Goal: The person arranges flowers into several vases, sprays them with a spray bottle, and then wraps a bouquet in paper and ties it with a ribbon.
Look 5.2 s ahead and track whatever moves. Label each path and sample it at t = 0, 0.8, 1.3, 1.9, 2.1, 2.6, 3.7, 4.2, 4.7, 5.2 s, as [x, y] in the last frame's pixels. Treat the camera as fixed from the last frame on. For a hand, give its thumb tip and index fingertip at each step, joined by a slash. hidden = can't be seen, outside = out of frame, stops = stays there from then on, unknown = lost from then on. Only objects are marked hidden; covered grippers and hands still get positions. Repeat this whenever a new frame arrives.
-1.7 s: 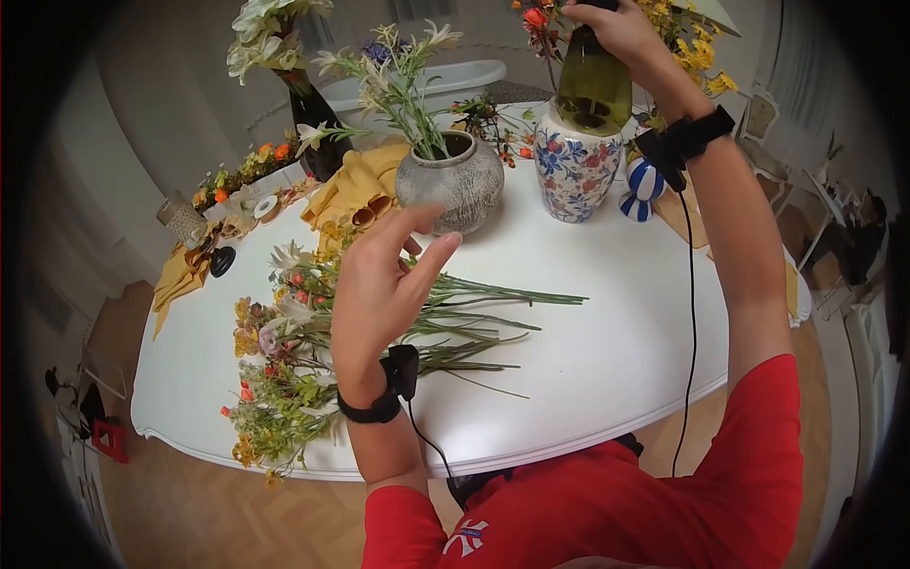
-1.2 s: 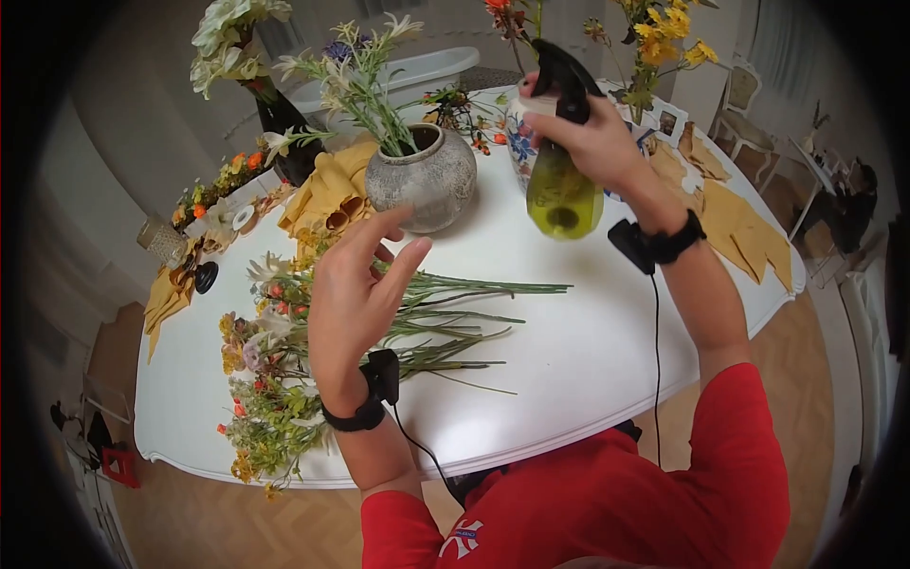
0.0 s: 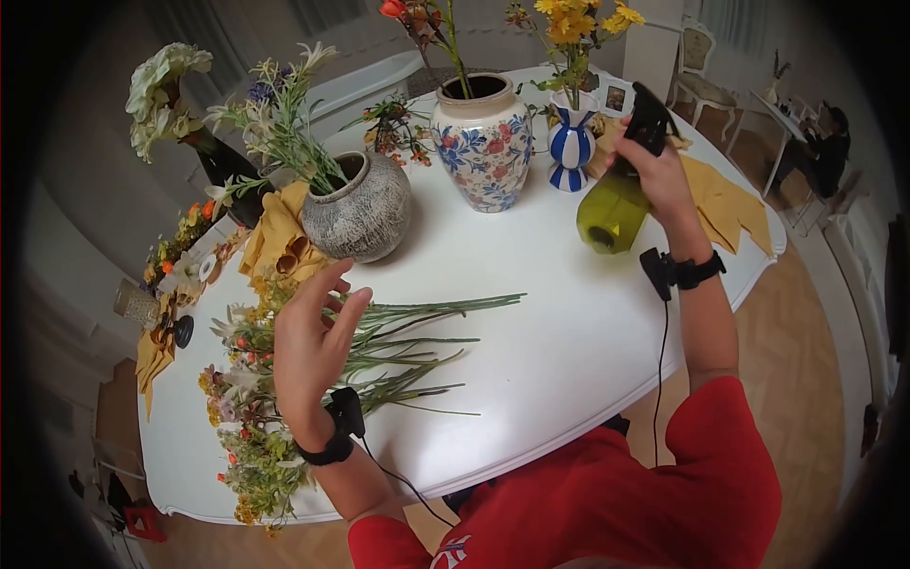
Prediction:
green spray bottle with black trigger: [620, 189] [660, 139] [660, 203] [665, 209] stops
white daisy stem with green leaves: hidden hidden hidden hidden hidden [308, 338] [312, 309] [298, 271] [263, 192] [265, 207]
left hand: [367, 295]/[350, 268] [364, 299]/[345, 270] [356, 296]/[340, 270] [337, 298]/[321, 276] [337, 305]/[319, 284] [320, 346]/[301, 326] [389, 351]/[367, 329] [370, 356]/[350, 346] [343, 285]/[320, 267] [306, 200]/[320, 225]
right hand: [615, 138]/[618, 127] [654, 86]/[650, 67] [653, 172]/[656, 164] [659, 184]/[660, 175] [676, 189]/[683, 166] [609, 210]/[602, 189] [434, 301]/[432, 297] [418, 237]/[411, 239] [412, 232]/[394, 233] [385, 256]/[373, 245]

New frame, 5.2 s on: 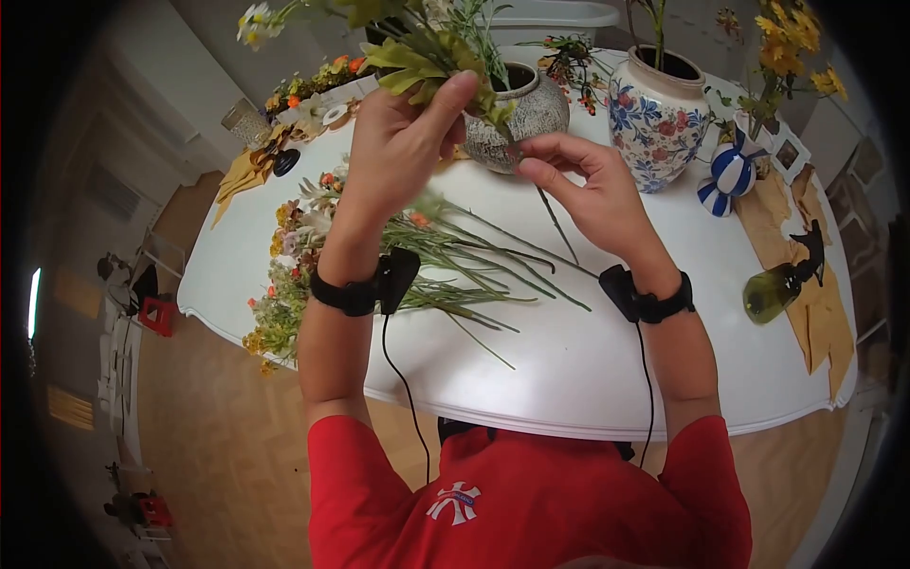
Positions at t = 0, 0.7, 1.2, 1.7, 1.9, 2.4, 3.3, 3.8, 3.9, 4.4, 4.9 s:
white daisy stem with green leaves: [427, 60] [471, 24] [491, 10] outside [539, 13] [590, 30] [623, 43] stops
yellow flower stem: [360, 175] [360, 175] [379, 175] [385, 162] [378, 132] [344, 85] [333, 30] [638, 29] [735, 98] hidden hidden
left hand: [471, 76]/[474, 107] [446, 179]/[442, 173] [446, 211]/[458, 207] [443, 186]/[443, 175] [434, 160]/[426, 159] [411, 139]/[399, 133] [428, 132]/[403, 116] [622, 229]/[584, 167] [651, 230]/[626, 171] [531, 192]/[500, 123] [472, 187]/[460, 160]
right hand: [524, 168]/[516, 153] outside outside [525, 39]/[521, 33] [522, 55]/[523, 48] [530, 69]/[533, 53] [553, 144]/[566, 123] [589, 277]/[583, 239] [613, 277]/[610, 235] [800, 29]/[792, 20] outside

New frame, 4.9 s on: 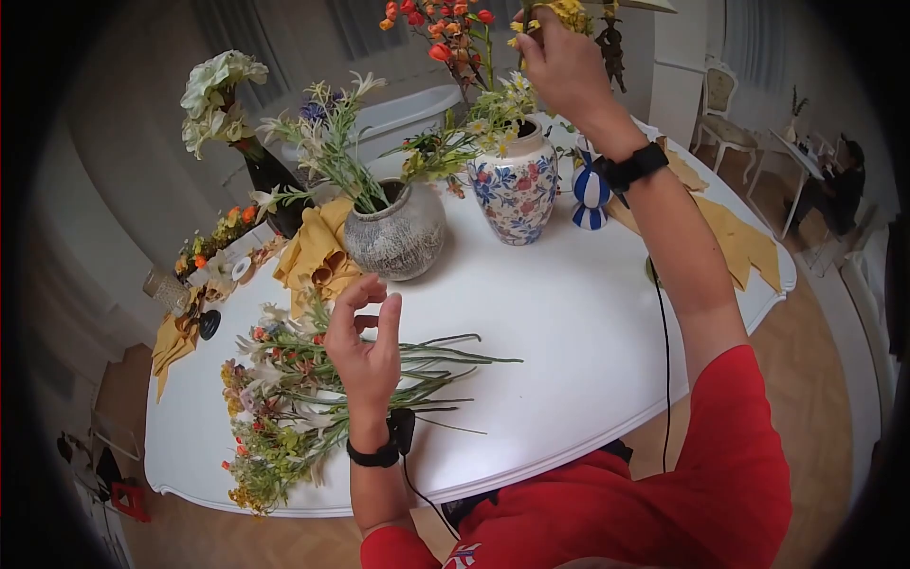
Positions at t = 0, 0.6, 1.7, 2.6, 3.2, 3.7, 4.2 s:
white daisy stem with green leaves: [462, 138] [462, 138] [462, 138] [495, 198] [462, 198] [418, 159] [434, 166]
yellow flower stem: [533, 28] [508, 44] [496, 70] stops
left hand: [390, 296]/[373, 278] [404, 300]/[392, 287] [416, 299]/[409, 293] [377, 353]/[366, 334] [368, 368]/[355, 347] stops
right hand: [522, 39]/[527, 24] [521, 103]/[514, 82] [492, 123]/[510, 124] [535, 168]/[532, 139] [423, 193]/[434, 186] [394, 176]/[411, 172] [401, 188]/[410, 174]

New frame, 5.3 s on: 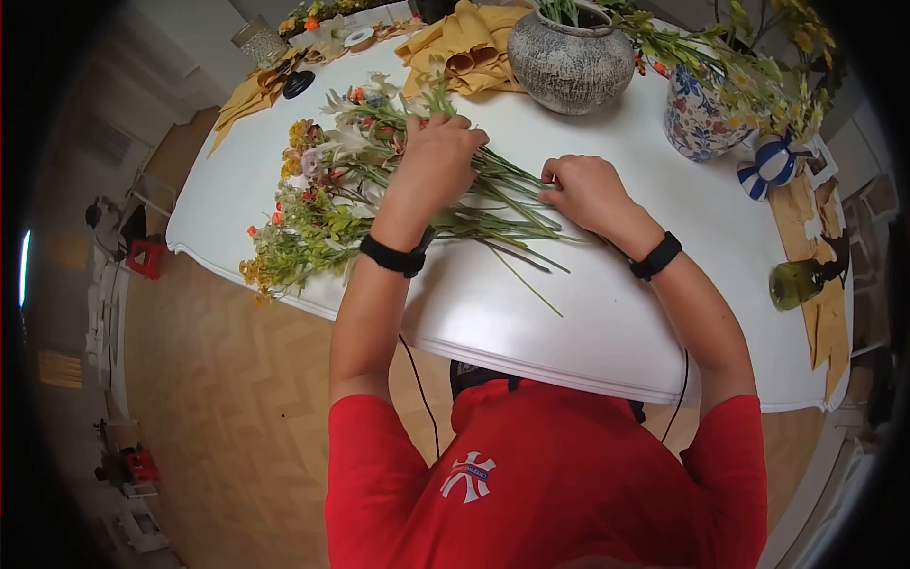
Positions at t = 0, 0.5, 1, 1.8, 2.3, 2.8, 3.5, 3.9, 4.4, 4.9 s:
cream lily stem bunch: [441, 121] [454, 81] [378, 88] hidden hidden hidden hidden hidden hidden [854, 139]
left hand: [463, 166]/[477, 143] [450, 116]/[461, 96] [449, 86]/[464, 67] unknown
right hand: [546, 194]/[552, 185] [551, 156]/[546, 155] [555, 188]/[536, 181] [814, 435]/[855, 312] [827, 309]/[857, 274] [859, 326]/[865, 300] unknown

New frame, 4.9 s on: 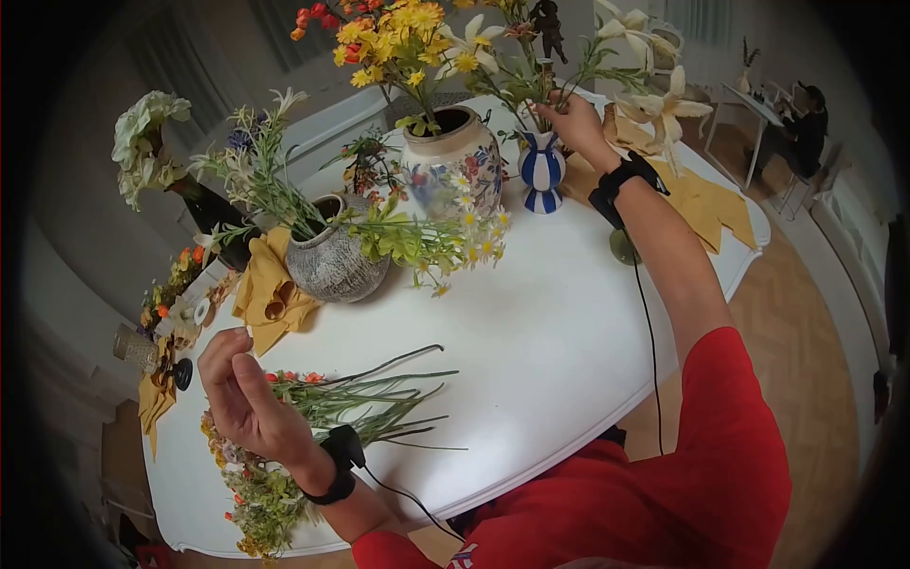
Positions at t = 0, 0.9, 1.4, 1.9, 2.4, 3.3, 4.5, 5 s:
green spray bottle with black trigger: [621, 242] [621, 242] [632, 229] [592, 283] [452, 409] [388, 359] [543, 212] [563, 260]
cream lily stem bunch: [576, 74] [557, 78] stops
left hand: [232, 356]/[243, 342] [256, 331]/[253, 325] [341, 315]/[337, 318] [346, 311]/[344, 306] [296, 323]/[294, 312] [274, 329]/[269, 316] [284, 326]/[278, 314] [285, 325]/[280, 315]
right hand: [535, 109]/[549, 104] [570, 215]/[593, 152] [624, 200]/[631, 182] [579, 251]/[569, 218] [402, 412]/[384, 364] [329, 328]/[349, 303] [490, 91]/[478, 63] [515, 183]/[524, 165]

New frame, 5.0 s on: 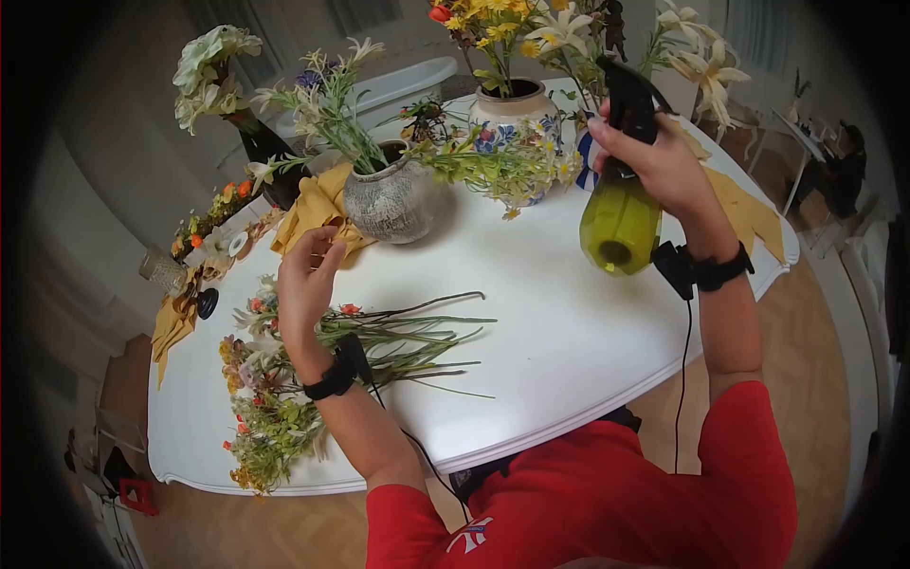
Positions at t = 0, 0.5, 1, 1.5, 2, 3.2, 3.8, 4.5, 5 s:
green spray bottle with black trigger: [624, 199] [635, 224] [622, 105] [626, 165] [640, 223] [670, 222] [664, 214] [653, 220] [646, 219]
left hand: [340, 243]/[334, 234] [344, 245]/[337, 235] [347, 245]/[339, 234] [352, 242]/[344, 231] [355, 243]/[346, 231] [350, 243]/[341, 234] [349, 249]/[339, 237] [346, 294]/[338, 277] [378, 322]/[379, 312]
right hand: [591, 128]/[596, 120] [618, 167]/[621, 144] [586, 39]/[603, 32] [602, 105]/[614, 104] [627, 169]/[636, 160] [662, 183]/[670, 160] [661, 178]/[666, 165] [666, 206]/[672, 189] [446, 290]/[436, 279]

